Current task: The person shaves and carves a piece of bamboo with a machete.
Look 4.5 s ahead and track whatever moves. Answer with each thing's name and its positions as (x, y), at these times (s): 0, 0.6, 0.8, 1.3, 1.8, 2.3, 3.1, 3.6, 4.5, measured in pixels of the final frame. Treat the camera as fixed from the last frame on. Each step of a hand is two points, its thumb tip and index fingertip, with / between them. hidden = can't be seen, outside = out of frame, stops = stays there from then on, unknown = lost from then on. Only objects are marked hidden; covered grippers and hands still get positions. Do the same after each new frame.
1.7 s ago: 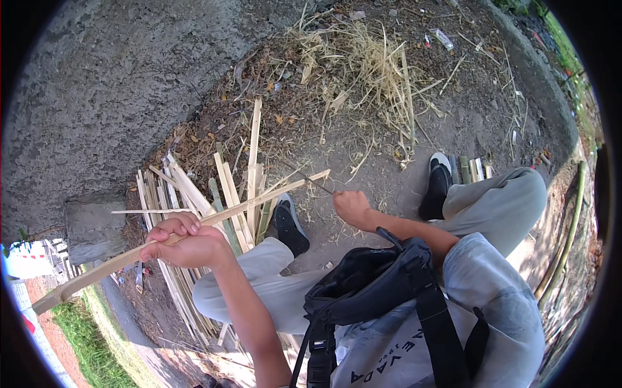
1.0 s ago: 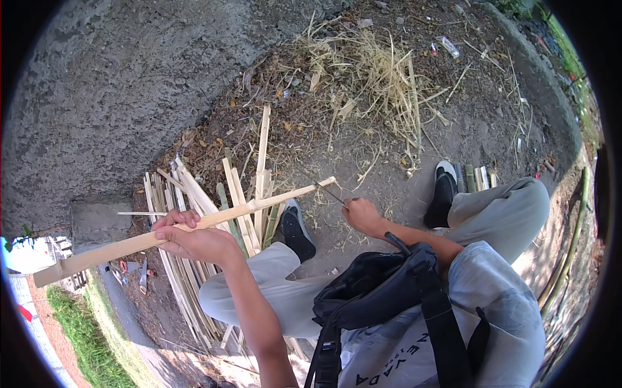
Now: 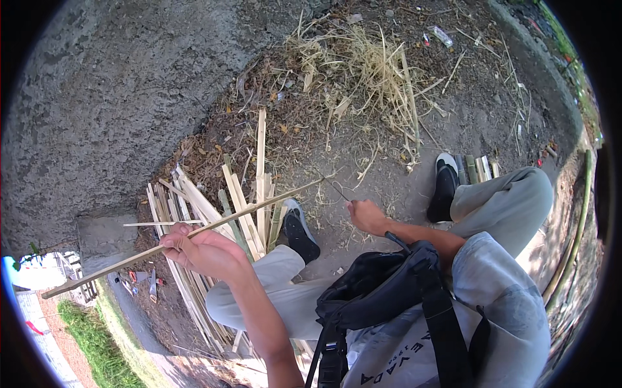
left hand: (161, 237)/(173, 236) (160, 239)/(174, 238) (158, 231)/(174, 231) (160, 231)/(179, 230) (162, 237)/(181, 232) (165, 234)/(184, 225) (158, 236)/(179, 234) stops

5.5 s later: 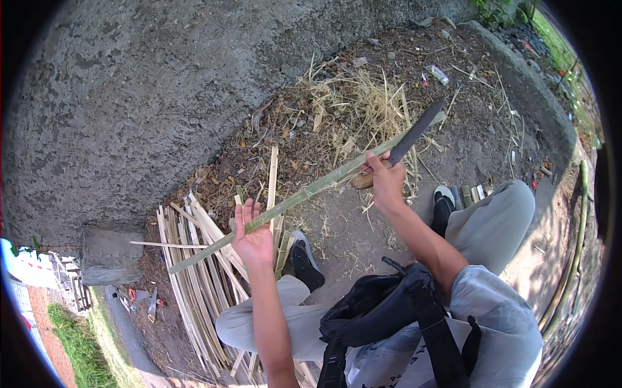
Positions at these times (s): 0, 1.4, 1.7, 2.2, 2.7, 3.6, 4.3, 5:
long green-backed bamboo strip: (313, 189) (311, 138) (326, 140) (332, 140) (320, 152) (344, 134) (334, 135) (318, 140)
machete with wooden handle: (408, 141) (395, 99) (395, 115) (392, 120) (368, 121) (386, 127) (377, 118) (362, 122)
left hand: (232, 214)/(240, 206) (306, 109)/(305, 93) (315, 106)/(315, 97) (312, 110)/(320, 112) (289, 111)/(291, 117) outside outside outside
right hand: (371, 150)/(380, 154) (367, 162)/(392, 156) (360, 175)/(381, 165) (358, 188)/(381, 173) (354, 195)/(371, 187) (361, 189)/(379, 184) (355, 191)/(373, 186) (348, 192)/(368, 191)

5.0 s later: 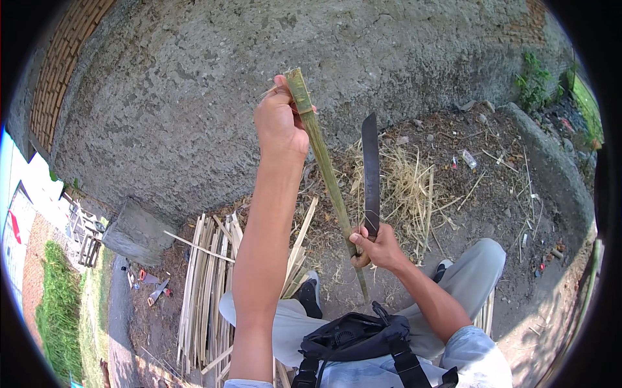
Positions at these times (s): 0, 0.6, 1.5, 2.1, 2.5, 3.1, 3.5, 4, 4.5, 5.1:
long green-backed bamboo strip: (333, 189) (338, 189) (352, 182) (305, 178) (305, 170) (310, 171) (306, 169) (302, 173) (302, 175) (301, 178)
machete with wooden handle: (372, 186) (377, 190) (397, 186) (410, 182) (372, 191) (356, 185) (332, 198) (340, 224) (330, 207) (336, 218)
left hand: (284, 74)/(294, 77) (274, 76)/(293, 78) (339, 141)/(346, 135) (278, 133)/(294, 134) (292, 143)/(308, 144) (313, 152)/(309, 147) (313, 159)/(307, 154) (308, 160)/(305, 158) stops
right hand: (352, 233)/(366, 236) (355, 232)/(368, 236) (365, 223)/(379, 225) (380, 202)/(389, 208) (377, 208)/(375, 229) (365, 221)/(361, 229) (348, 221)/(351, 239) (349, 236)/(356, 249) (346, 231)/(350, 242) (349, 235)/(354, 246)

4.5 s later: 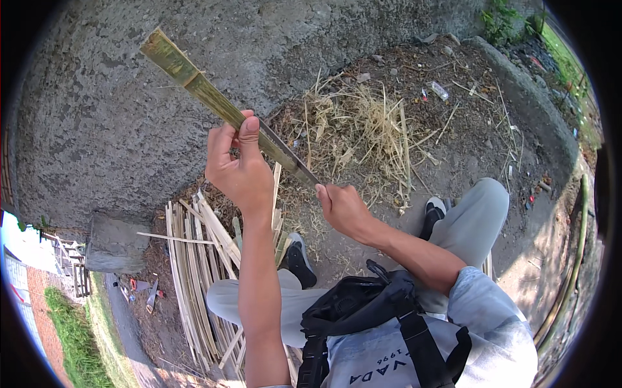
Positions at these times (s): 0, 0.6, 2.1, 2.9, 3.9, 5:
long green-backed bamboo strip: (253, 133) (252, 137) (216, 167) (220, 148) (236, 145) (249, 145)
machete with wooden handle: (296, 162) (307, 173) (293, 191) (347, 180) (282, 176) (306, 185)
left hand: (254, 114)/(248, 112) (255, 115)/(248, 113) (169, 144)/(177, 129) (173, 110)/(193, 104) (184, 93)/(207, 124) (205, 89)/(222, 127)
right hand: (321, 187)/(329, 198) (326, 191)/(335, 201) (312, 204)/(326, 214) (354, 197)/(363, 193) (308, 204)/(317, 216) (318, 198)/(330, 215)

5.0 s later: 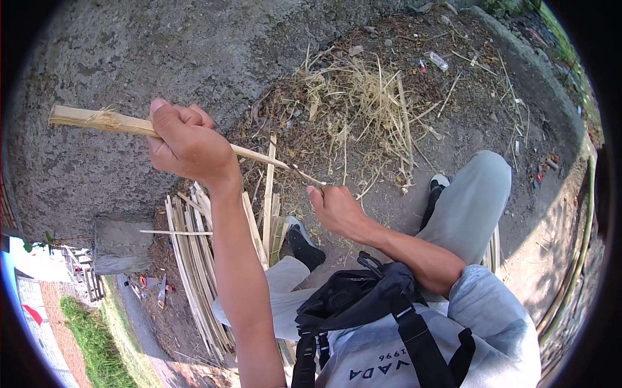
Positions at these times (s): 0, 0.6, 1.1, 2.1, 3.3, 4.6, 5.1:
long green-backed bamboo strip: (216, 144) (218, 149) (230, 158) (234, 181) (228, 224) (231, 217) (232, 222)
machete with wooden handle: (297, 172) (310, 182) (295, 171) (307, 191) (301, 206) (288, 204) (330, 198)
left hand: (159, 88)/(183, 127) (146, 103)/(170, 140) (158, 116)/(182, 155) (129, 171)/(146, 195) (123, 264)/(141, 270) (122, 255)/(141, 265) (124, 258)/(143, 265)
right hand: (311, 185)/(325, 202) (318, 196)/(329, 211) (311, 186)/(324, 204) (316, 203)/(326, 216) (311, 213)/(325, 225) (311, 212)/(321, 224) (331, 208)/(342, 218)

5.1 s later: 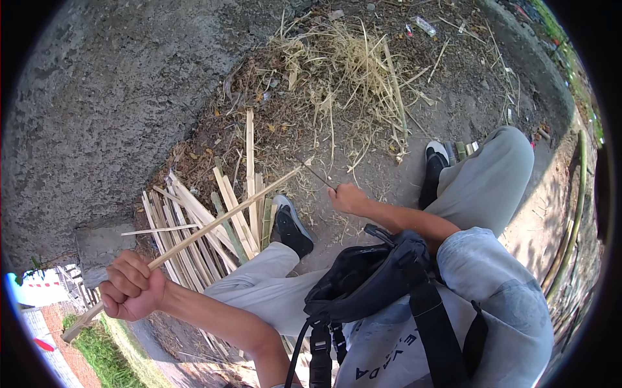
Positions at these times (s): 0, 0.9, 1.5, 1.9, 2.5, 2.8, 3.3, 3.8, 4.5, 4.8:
long green-backed bamboo strip: (214, 224) (206, 219) (195, 237) (186, 216) (220, 219) (217, 213) (216, 221) (217, 227) (218, 222) (224, 219)
machete with wooden handle: (318, 177) (328, 176) (310, 175) (253, 187) (309, 181) (303, 189) (296, 190) (306, 187) (284, 197) (290, 191)
left hand: (98, 297)/(122, 298) (103, 272)/(118, 287) (80, 287)/(112, 299) (54, 233)/(92, 248) (77, 246)/(116, 284) (75, 246)/(109, 286) (84, 267)/(115, 301) (91, 271)/(125, 302) (88, 274)/(118, 303) (90, 282)/(122, 309)
right hand: (321, 187)/(333, 197) (338, 187)/(350, 194) (325, 184)/(338, 193) (284, 203)/(300, 213) (321, 193)/(333, 206) (315, 202)/(325, 210) (303, 202)/(316, 214) (313, 197)/(324, 205) (305, 204)/(318, 214) (301, 201)/(314, 210)

